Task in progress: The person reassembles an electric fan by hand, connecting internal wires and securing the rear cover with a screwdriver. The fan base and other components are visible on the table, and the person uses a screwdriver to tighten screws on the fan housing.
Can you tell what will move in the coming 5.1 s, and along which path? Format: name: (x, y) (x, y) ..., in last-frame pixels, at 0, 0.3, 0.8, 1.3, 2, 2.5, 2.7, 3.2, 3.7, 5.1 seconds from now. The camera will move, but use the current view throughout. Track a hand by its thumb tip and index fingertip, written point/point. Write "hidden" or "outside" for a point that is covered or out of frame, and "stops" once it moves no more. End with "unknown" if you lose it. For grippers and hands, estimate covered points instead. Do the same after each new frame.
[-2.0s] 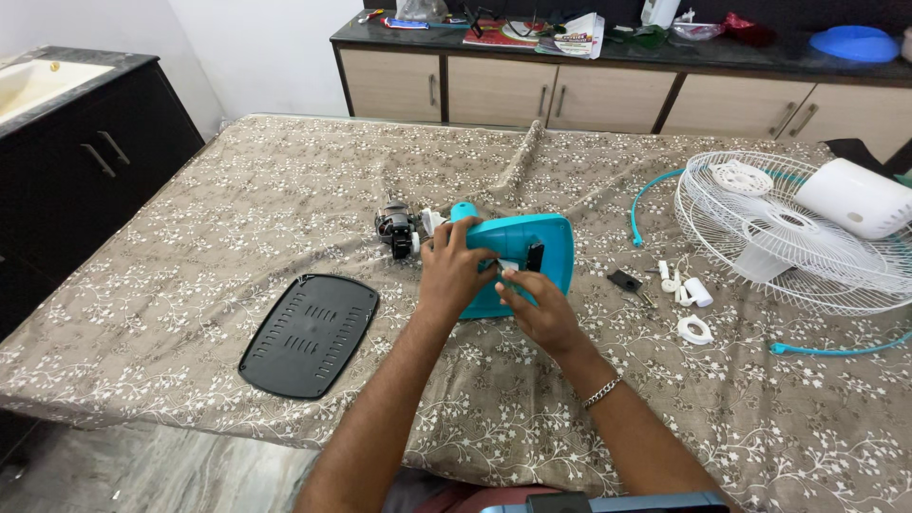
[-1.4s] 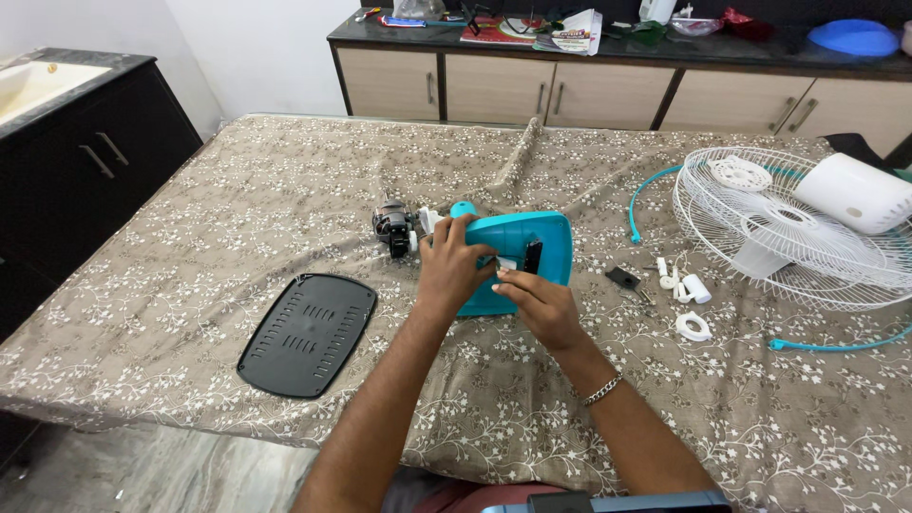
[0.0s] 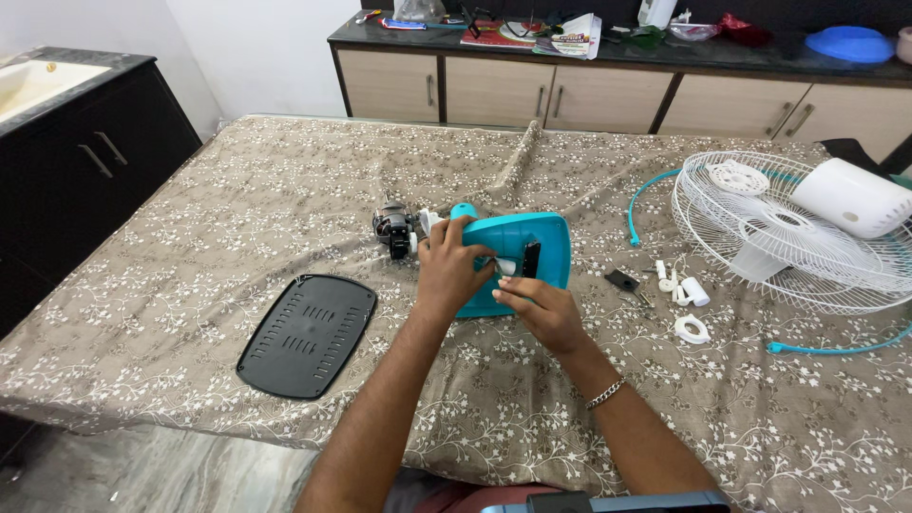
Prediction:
green-handled screwdriver: (503, 281) (507, 280) (503, 274) (501, 274) (535, 274) (591, 291) (590, 297) (592, 298) (591, 307) hidden
left hand: (491, 270)/(489, 257) (490, 268)/(489, 257) (490, 269)/(488, 257) (490, 268)/(490, 256) (489, 276)/(490, 248) (379, 269)/(367, 259) (362, 309)/(347, 306) (367, 317)/(355, 319) (397, 308)/(393, 309) (510, 256)/(536, 240)
right hand: (510, 301)/(499, 293) (510, 301)/(502, 293) (508, 293)/(498, 281) (506, 291)/(502, 287) (522, 282)/(524, 256) (581, 294)/(585, 282) (578, 303)/(587, 288) (578, 301)/(588, 289) (566, 295)/(565, 291) (554, 298)/(548, 294)

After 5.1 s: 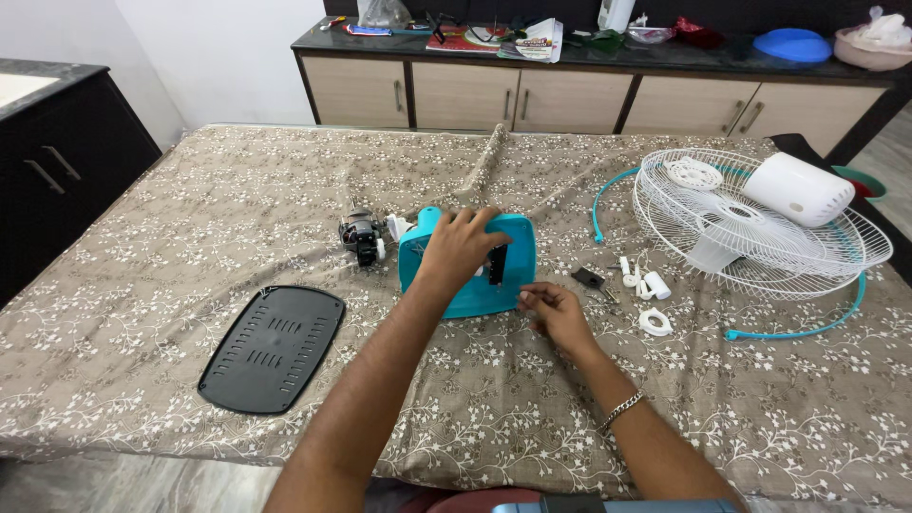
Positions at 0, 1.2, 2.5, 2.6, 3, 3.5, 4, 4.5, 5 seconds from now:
small metal screw: (523, 291) (505, 290) (509, 252) (505, 249) (502, 243) (503, 244) (505, 246) (508, 250) hidden
left hand: (482, 255)/(506, 239) (490, 264)/(504, 242) (493, 260)/(503, 241) (491, 258)/(502, 241) (487, 252)/(501, 238) (487, 249)/(501, 236) (495, 252)/(501, 239) stops
right hand: (526, 295)/(521, 292) (506, 295)/(505, 295) (516, 256)/(513, 251) (514, 254)/(510, 251) (509, 249)/(506, 247) (508, 246)/(505, 243) (507, 247)/(512, 247) (511, 250)/(517, 252) (551, 303)/(573, 295)

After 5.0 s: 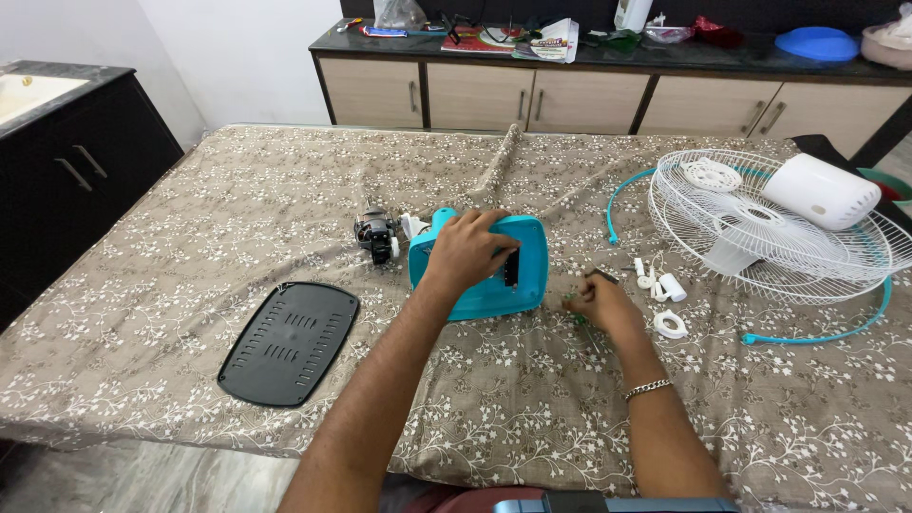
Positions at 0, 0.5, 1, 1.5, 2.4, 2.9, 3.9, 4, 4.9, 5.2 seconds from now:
green-handled screwdriver: (577, 316) (581, 274) (556, 273) (556, 277) (540, 275) (533, 274) (527, 259) (525, 261) (527, 271) (537, 279)
right hand: (561, 305)/(583, 298) (575, 276)/(581, 271) (555, 278)/(560, 265) (552, 282)/(563, 273) (543, 293)/(544, 282) (536, 294)/(534, 286) (531, 282)/(528, 260) (531, 281)/(526, 257) (528, 289)/(519, 273) (524, 286)/(517, 276)

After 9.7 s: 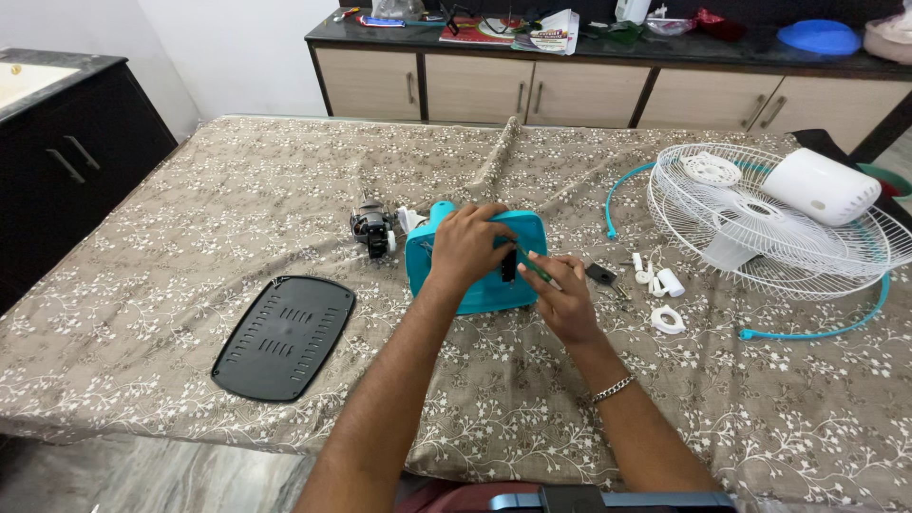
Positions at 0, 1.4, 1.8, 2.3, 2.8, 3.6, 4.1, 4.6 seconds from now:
right hand: (541, 280)/(520, 267) (533, 273)/(531, 268) (525, 273)/(535, 265) (529, 264)/(533, 251) (528, 265)/(534, 267) (528, 264)/(531, 258) (535, 265)/(537, 257) (527, 263)/(538, 265)

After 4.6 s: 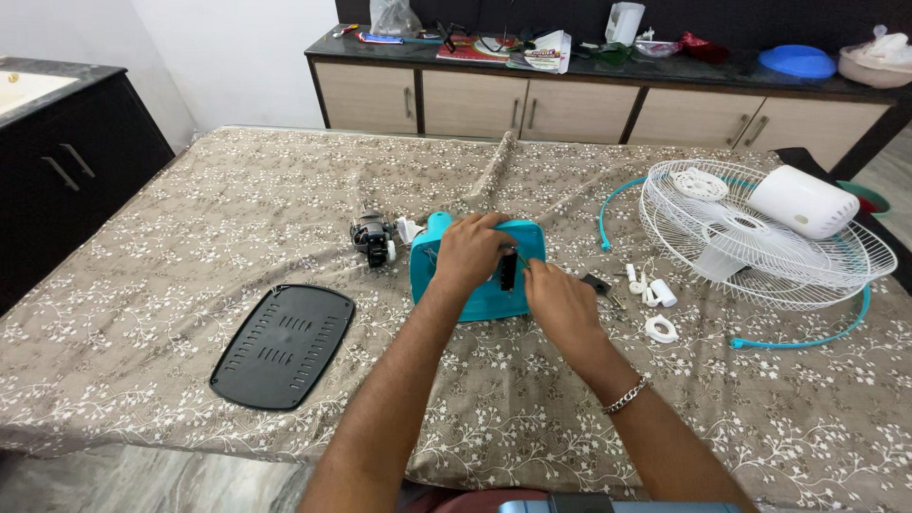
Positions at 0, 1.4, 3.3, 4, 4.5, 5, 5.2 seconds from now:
green-handled screwdriver: (524, 262) (525, 275) (331, 311) (354, 320) (428, 309) (529, 273) (553, 275)
left hand: (507, 253)/(513, 246) (506, 250)/(517, 236) outside (186, 156)/(190, 154) (319, 185)/(320, 192) (399, 230)/(416, 237) (471, 270)/(467, 270)
right hand: (526, 272)/(536, 274) (533, 268)/(521, 281) (333, 317)/(341, 312) (340, 327)/(351, 327) (412, 318)/(420, 320) (512, 274)/(513, 268) (532, 273)/(537, 270)

